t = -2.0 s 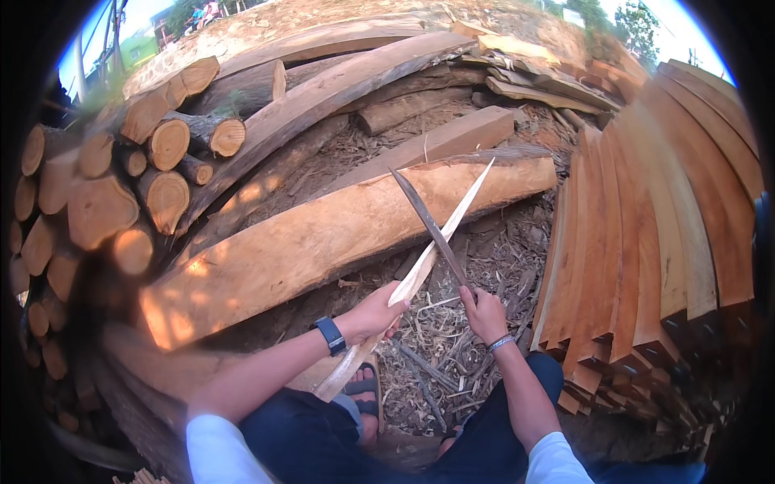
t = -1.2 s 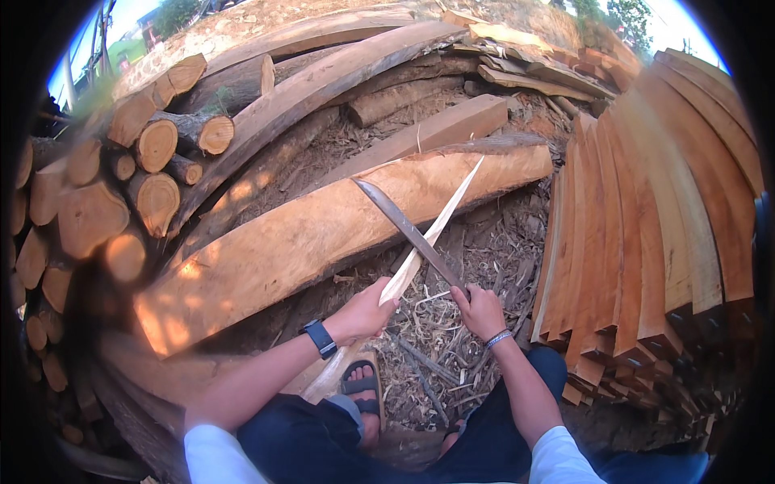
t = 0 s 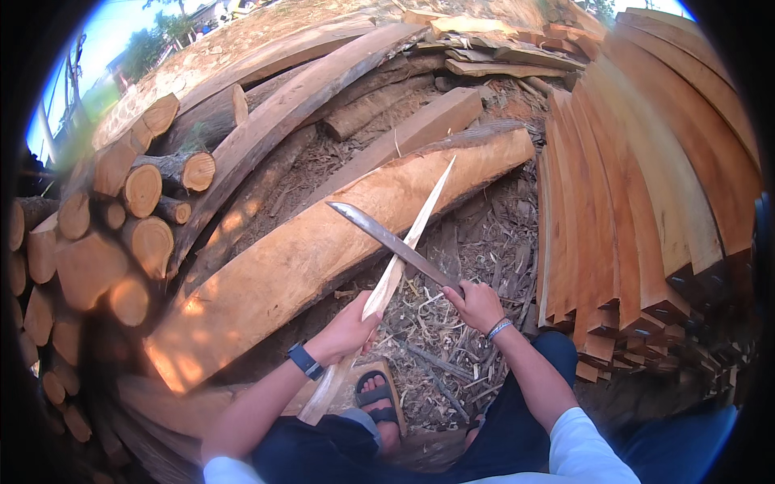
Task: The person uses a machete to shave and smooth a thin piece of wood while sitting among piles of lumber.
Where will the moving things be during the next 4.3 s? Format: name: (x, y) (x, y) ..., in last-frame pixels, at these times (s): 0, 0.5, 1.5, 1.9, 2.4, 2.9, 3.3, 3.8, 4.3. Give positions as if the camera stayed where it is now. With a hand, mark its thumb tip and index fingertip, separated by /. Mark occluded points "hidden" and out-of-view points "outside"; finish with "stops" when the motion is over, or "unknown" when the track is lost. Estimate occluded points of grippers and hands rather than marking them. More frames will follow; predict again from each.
long steel machete: (407, 253) (417, 237) (416, 246) (436, 228) (436, 233) (462, 221) (431, 234) (441, 226) (451, 217)
thin pale pointed wooden stick: (384, 290) (387, 289) (383, 284) (386, 288) (383, 294) (386, 302) (375, 301) (381, 302) (379, 308)
left hand: (383, 314)/(383, 302) (382, 318)/(383, 302) (375, 320)/(377, 306) (375, 328)/(377, 313) (368, 338)/(371, 321) (367, 344)/(372, 327) stops
right hand: (445, 288)/(463, 298) (447, 281)/(461, 297) (449, 280)/(465, 295) (462, 266)/(475, 284) (464, 272)/(475, 290) (475, 261)/(479, 285) (460, 277)/(472, 295) (466, 268)/(477, 286) (475, 262)/(482, 280)

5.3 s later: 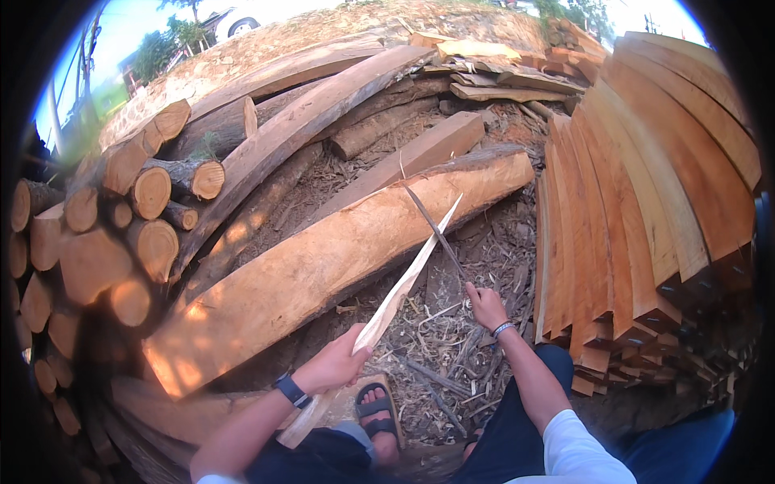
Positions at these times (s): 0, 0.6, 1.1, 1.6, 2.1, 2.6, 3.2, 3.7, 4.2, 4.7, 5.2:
long steel machete: (444, 243) (457, 241) (449, 243) (468, 237) (460, 238) (477, 233) (514, 228) (502, 214) (417, 220) (498, 195) (485, 196)
thin pale pointed wooden stick: (379, 322) (382, 327) (377, 326) (383, 330) (380, 331) (393, 329) (426, 308) (418, 349) (400, 360) (419, 305) (401, 306)
left hand: (371, 348)/(374, 339) (375, 350)/(377, 337) (371, 350)/(374, 333) (376, 349)/(378, 331) (377, 351)/(377, 329) (382, 355)/(383, 333) (372, 382)/(373, 353) outside/(366, 453) (399, 420)/(412, 407) (412, 330)/(414, 287) (400, 327)/(397, 288)
right hand: (466, 284)/(474, 301) (471, 281)/(477, 298) (472, 281)/(479, 297) (480, 277)/(485, 299) (479, 276)/(485, 296) (485, 274)/(487, 294) (490, 269)/(481, 273) (444, 310)/(448, 315) (402, 321)/(408, 327) (473, 258)/(467, 266) (465, 262)/(455, 274)

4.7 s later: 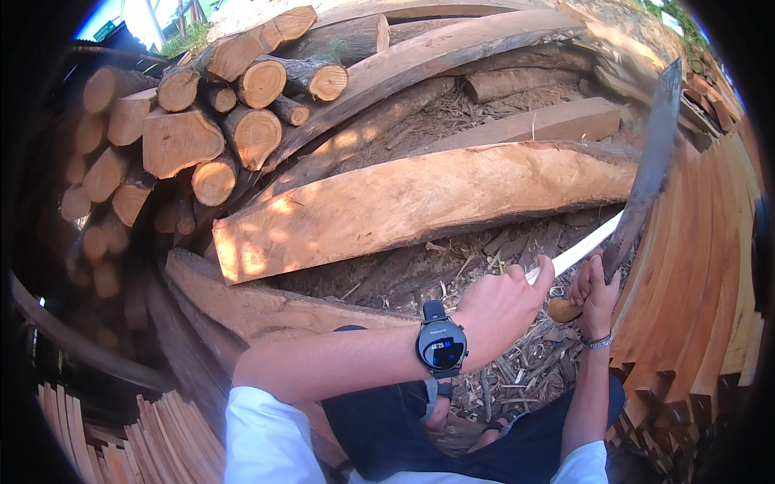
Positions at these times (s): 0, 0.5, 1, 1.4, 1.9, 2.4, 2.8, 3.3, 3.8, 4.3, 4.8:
long steel machete: (639, 200) (627, 194) (617, 188) (476, 237) (462, 247) (485, 234) (486, 238) (524, 218) (513, 221) (511, 224) (540, 215)
thin pale pointed wooden stick: (533, 277) (513, 270) (500, 283) (480, 279) (460, 300) (451, 296) (455, 297) (465, 309) stops
left hand: (515, 301)/(535, 256) (502, 292)/(517, 251) (501, 296)/(489, 307) (463, 323)/(463, 333) (433, 360)/(429, 367) (424, 361)/(424, 368) (422, 367)/(420, 372) (427, 374)/(426, 377) stops
right hand: (595, 252)/(585, 257) (585, 253)/(571, 260) (613, 259)/(579, 267) (528, 302)/(546, 302) (515, 300)/(535, 303) (522, 292)/(534, 301) (532, 286)/(546, 296) (543, 274)/(550, 292) (547, 274)/(558, 288) (543, 276)/(554, 289) (553, 268)/(557, 286)

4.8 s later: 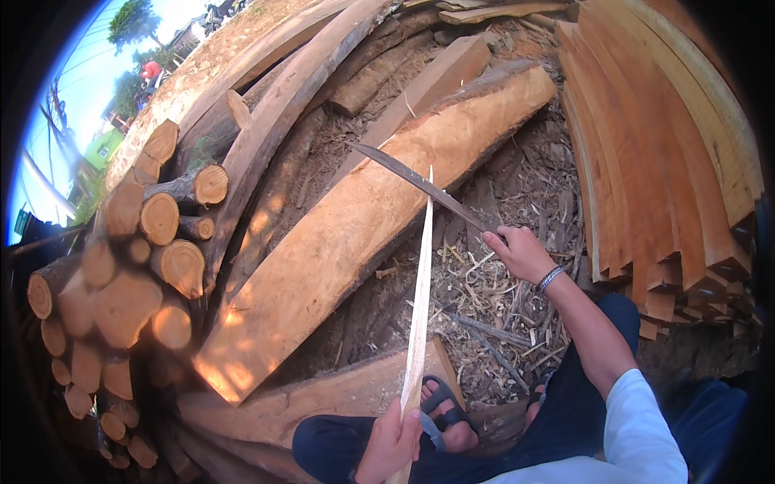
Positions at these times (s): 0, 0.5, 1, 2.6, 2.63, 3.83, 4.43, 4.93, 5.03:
long steel machete: (438, 195) (393, 264) (380, 282) (408, 259) (407, 259) (417, 229) (405, 240) (406, 239) (400, 237)
thin pale pointed wooden stick: (418, 335) (397, 338) (382, 341) (412, 291) (412, 294) (416, 301) (399, 292) (393, 291) (389, 290)
left hand: (417, 410)/(418, 413) (407, 402)/(407, 409) (396, 393)/(396, 398) (418, 306)/(421, 307) (419, 309)/(421, 310) (421, 323)/(416, 328) (409, 313)/(404, 321) (400, 310)/(399, 316) (398, 308)/(396, 316)
right hand: (481, 238)/(500, 249) (461, 286)/(482, 280) (452, 299)/(477, 292) (472, 279)/(497, 285) (473, 275)/(498, 282) (471, 263)/(493, 273) (467, 277)/(488, 283) stops

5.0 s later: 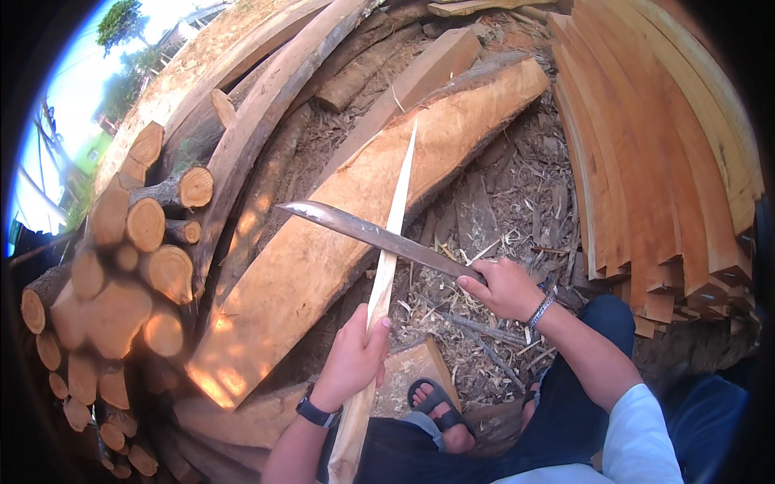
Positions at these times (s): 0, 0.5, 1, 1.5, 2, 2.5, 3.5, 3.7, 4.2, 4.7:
long steel machete: (390, 241) (381, 281) (381, 262) (389, 260) (417, 214) (400, 237) (441, 184) (419, 215) (462, 173) (383, 287)
thin pale pointed wooden stick: (379, 299) (374, 304) (379, 301) (385, 306) (391, 308) (382, 303) (402, 306) (394, 308) (409, 311) (414, 309)
left hand: (389, 319)/(387, 326) (385, 310)/(387, 309) (389, 309)/(391, 306) (396, 315)/(396, 317) (399, 324)/(396, 330) (391, 322)/(392, 319) (403, 338)/(401, 339) (400, 337)/(396, 341) (408, 344)/(410, 336) (436, 345)/(441, 338)
right hand: (460, 283)/(482, 285) (453, 305)/(478, 300) (453, 298)/(477, 296) (461, 286)/(484, 291) (465, 263)/(486, 275) (458, 278)/(481, 282) (480, 243)/(497, 260) (480, 249)/(499, 264) (492, 228)/(506, 251) (458, 315)/(485, 303)

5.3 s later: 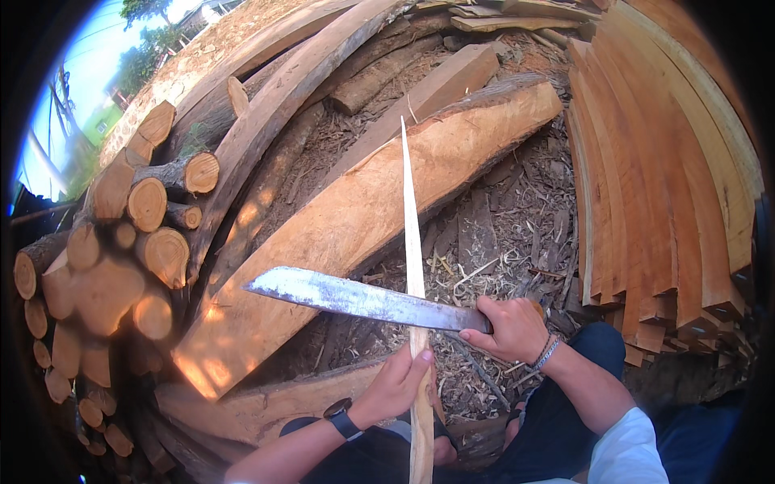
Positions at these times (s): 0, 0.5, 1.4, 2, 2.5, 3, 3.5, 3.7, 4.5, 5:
long steel machete: (387, 306) (419, 231) (420, 237) (461, 206) (464, 203) (481, 194) (427, 236) (408, 267) (393, 291) (426, 232)
thin pale pointed wooden stick: (418, 322) (431, 322) (410, 333) (414, 346) (425, 353) (425, 351) (410, 338) (402, 343) (393, 335) (402, 337)
left hand: (426, 350)/(431, 359) (431, 361)/(428, 368) (416, 351)/(410, 363) (422, 357)/(417, 366) (430, 361)/(423, 371) (430, 365)/(425, 373) (421, 341)/(418, 351) (418, 343)/(412, 353) (410, 337)/(405, 351) (415, 345)/(407, 358)
right hand: (460, 336)/(487, 319) (476, 293)/(496, 297) (474, 281)/(493, 294) (491, 257)/(501, 275) (499, 250)/(510, 266) (510, 245)/(519, 265) (482, 289)/(498, 300) (469, 305)/(488, 311) (462, 318)/(485, 316) (470, 292)/(490, 302)

